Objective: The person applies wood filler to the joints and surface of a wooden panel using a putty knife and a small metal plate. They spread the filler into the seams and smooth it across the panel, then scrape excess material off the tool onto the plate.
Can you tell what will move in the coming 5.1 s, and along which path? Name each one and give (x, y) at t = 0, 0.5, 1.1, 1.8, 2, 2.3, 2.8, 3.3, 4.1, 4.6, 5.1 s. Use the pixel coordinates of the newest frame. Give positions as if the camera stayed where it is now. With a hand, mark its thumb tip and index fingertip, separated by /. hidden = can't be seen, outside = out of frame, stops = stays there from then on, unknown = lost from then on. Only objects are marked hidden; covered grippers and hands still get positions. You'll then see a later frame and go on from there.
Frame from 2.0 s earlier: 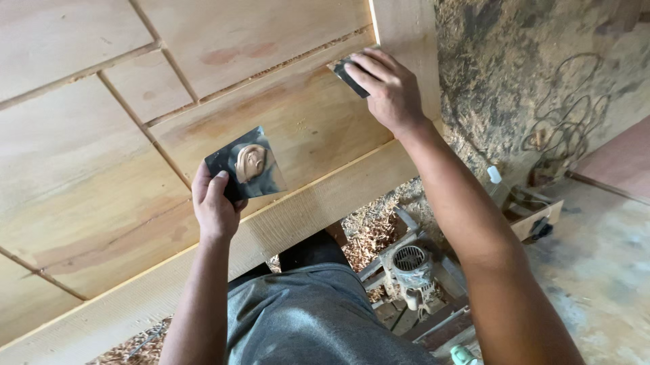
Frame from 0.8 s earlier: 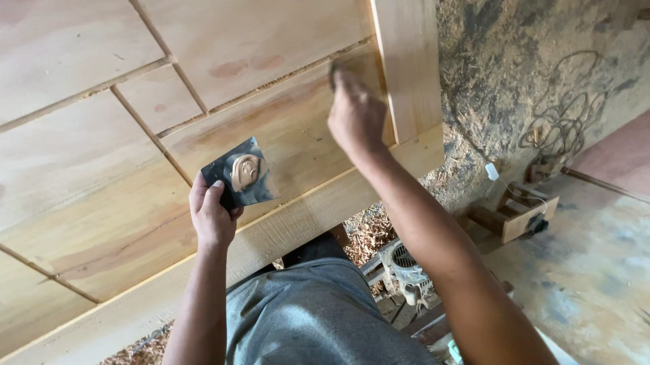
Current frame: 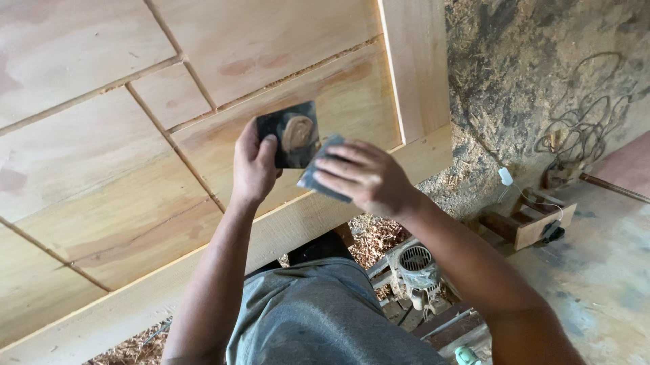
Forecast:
square metal plate with filler blob: (288, 136) (250, 135) (242, 153) (286, 163) (297, 177) (317, 180) (332, 203) (363, 191) (351, 206) (347, 215) (374, 200)
small dark putty scraper blade: (327, 170) (360, 79) (362, 81) (338, 195) (366, 181) (376, 217) (419, 158) (432, 151) (419, 149) (442, 161) (402, 215)
left hand: (272, 136)/(279, 126) (231, 143)/(235, 130) (221, 162)/(224, 149) (268, 173)/(271, 160) (276, 177)/(283, 165) (300, 184)/(305, 173) (317, 205)/(320, 192) (347, 192)/(353, 181) (337, 207)/(344, 199) (333, 212)/(338, 197) (360, 195)/(363, 185)
right hand: (327, 176)/(321, 172) (365, 78)/(357, 75) (369, 72)/(363, 66) (337, 198)/(330, 184) (365, 179)/(355, 172) (378, 204)/(368, 208) (420, 157)/(416, 153) (437, 150)/(436, 144) (433, 149)/(423, 141) (446, 159)/(436, 153) (416, 214)/(398, 212)

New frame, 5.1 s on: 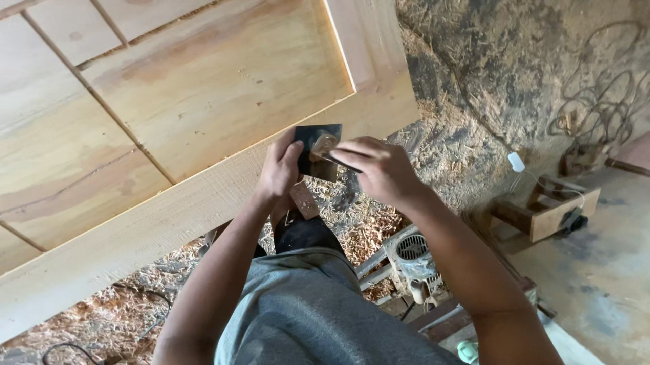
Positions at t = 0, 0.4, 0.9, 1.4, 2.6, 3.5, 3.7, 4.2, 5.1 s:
square metal plate with filler blob: (318, 151) (306, 127) (297, 161) (300, 161) (267, 205) outside outside outside outside
small dark putty scraper blade: (343, 161) (362, 164) (391, 128) (365, 103) (306, 156) (74, 362) outside outside outside
left hand: (299, 144)/(306, 136) (286, 128)/(292, 116) (278, 154)/(286, 141) (279, 160)/(284, 150) (247, 209)/(247, 191) outside outside outside outside
right hand: (360, 160)/(338, 157) (370, 155)/(348, 158) (403, 127)/(392, 114) (378, 107)/(371, 97) (307, 159)/(295, 148) outside/(53, 357) outside outside outside

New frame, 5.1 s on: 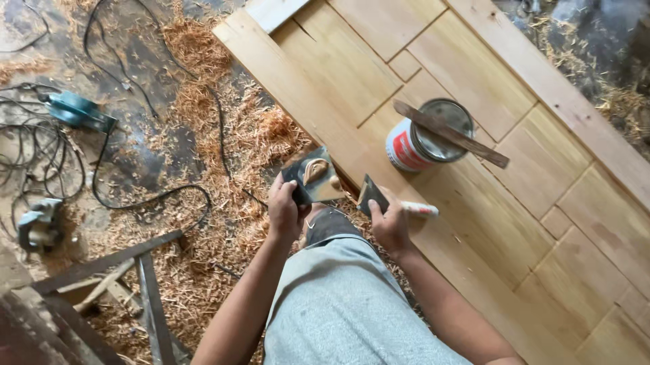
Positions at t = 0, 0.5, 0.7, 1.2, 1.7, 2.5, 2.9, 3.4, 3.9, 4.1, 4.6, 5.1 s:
square metal plate with filler blob: (313, 177) (277, 94) (278, 71) (275, 29) (248, 1) (255, 25) (259, 32) (260, 32) (237, 15) (233, 12) (238, 5) outside
small dark putty scraper blade: (373, 198) (338, 117) (333, 83) (290, 15) outside (292, 13) (298, 21) (325, 33) (294, 10) (291, 14) (287, 12) (269, 22)
left hand: (292, 181)/(299, 168) (260, 92)/(268, 88) (264, 66)/(272, 63) (266, 19)/(276, 23) outside (242, 21)/(252, 21) (246, 27)/(256, 28) (244, 26)/(251, 26) (222, 10)/(231, 10) (218, 8)/(226, 7) (223, 2)/outside outside
right hand: (374, 200)/(374, 186) (339, 121)/(338, 120) (335, 84)/(337, 80) (300, 21)/(288, 10) (295, 3)/outside (297, 16)/(295, 9) (305, 25)/(303, 15) (320, 36)/(326, 32) (289, 10)/(297, 11) (290, 11)/(293, 15) (286, 12)/(281, 17) (266, 23)/(269, 14)

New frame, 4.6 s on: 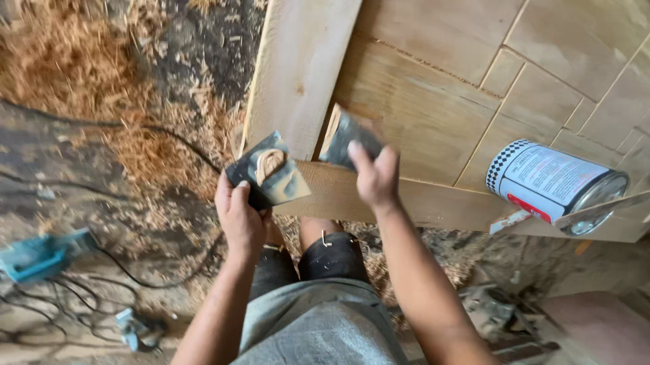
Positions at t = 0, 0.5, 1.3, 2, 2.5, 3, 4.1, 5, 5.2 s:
square metal plate with filler blob: (267, 171) (291, 162) (357, 119) (275, 20) (271, 8) (286, 21) (310, 71) (310, 53) (319, 73)
small dark putty scraper blade: (347, 138) (354, 196) (378, 152) (365, 122) (331, 110) (329, 126) (370, 118) (328, 117) (376, 138)
left hand: (245, 184)/(250, 169) (269, 171)/(276, 152) (347, 102)/(355, 98) outside/(263, 0) outside outside/(275, 2) (288, 47)/(302, 46) (290, 27)/(310, 30) (302, 47)/(316, 43)
right hand: (350, 144)/(342, 150) (350, 199)/(343, 181) (396, 154)/(383, 151) (361, 134)/(370, 119) (319, 126)/(341, 105) (331, 126)/(330, 121) (360, 128)/(379, 119) (327, 122)/(327, 104) (372, 144)/(382, 135)

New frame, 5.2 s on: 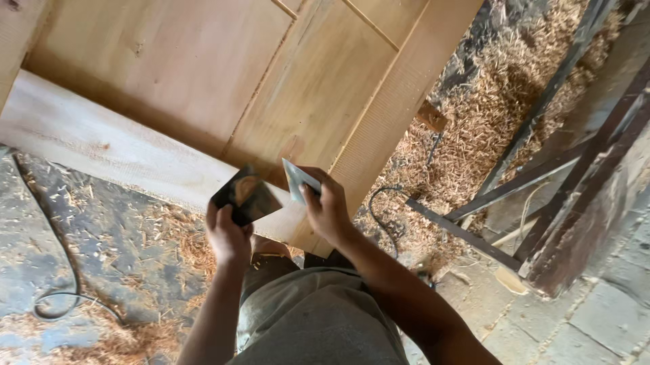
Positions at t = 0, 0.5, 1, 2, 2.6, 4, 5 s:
square metal plate with filler blob: (247, 197) (297, 192) (226, 134) (239, 122) (280, 174) (244, 114) (195, 136)
small dark putty scraper blade: (300, 180) (340, 213) (342, 202) (346, 188) (335, 201) (315, 147) (276, 98)
left hand: (227, 210)/(227, 195) (276, 193)/(279, 184) (205, 143)/(208, 129) (219, 120)/(230, 114) (264, 169)/(274, 163) (226, 107)/(241, 105) (176, 136)/(190, 127)
right hand: (303, 187)/(300, 172) (343, 216)/(342, 201) (347, 202)/(344, 203) (349, 192)/(345, 179) (336, 209)/(334, 194) (314, 147)/(320, 144) (281, 108)/(278, 95)

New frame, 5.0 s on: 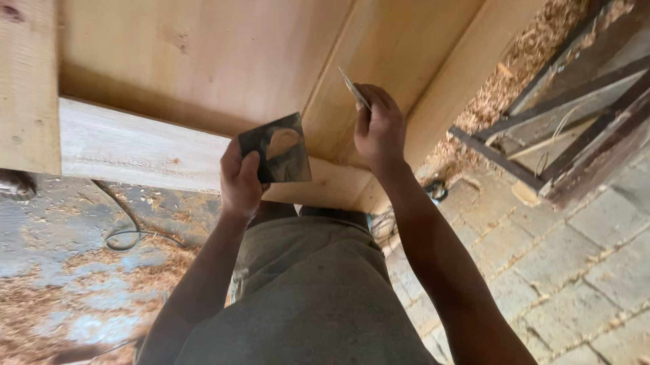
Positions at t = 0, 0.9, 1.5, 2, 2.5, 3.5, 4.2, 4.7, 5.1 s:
square metal plate with filler blob: (274, 150) (247, 179) (239, 175) (233, 171) (228, 181) (234, 147) (303, 208) (174, 222) (95, 244)
small dark putty scraper blade: (354, 90) (264, 64) (224, 81) (228, 16) (192, 86) (308, 171) (316, 237) (227, 213) (79, 178)
left hand: (255, 153)/(267, 141) (229, 184)/(237, 171) (221, 183)/(230, 175) (217, 184)/(224, 173) (215, 190)/(220, 182) (217, 163)/(217, 147) (279, 207)/(285, 191) (160, 242)/(149, 225) (89, 261)/(85, 249)
right hand: (361, 103)/(357, 87) (283, 75)/(264, 62) (243, 68)/(213, 64) (249, 23)/(223, 11) (208, 74)/(185, 73) (311, 173)/(306, 159) (341, 222)/(315, 232) (244, 209)/(219, 210) (74, 169)/(63, 176)

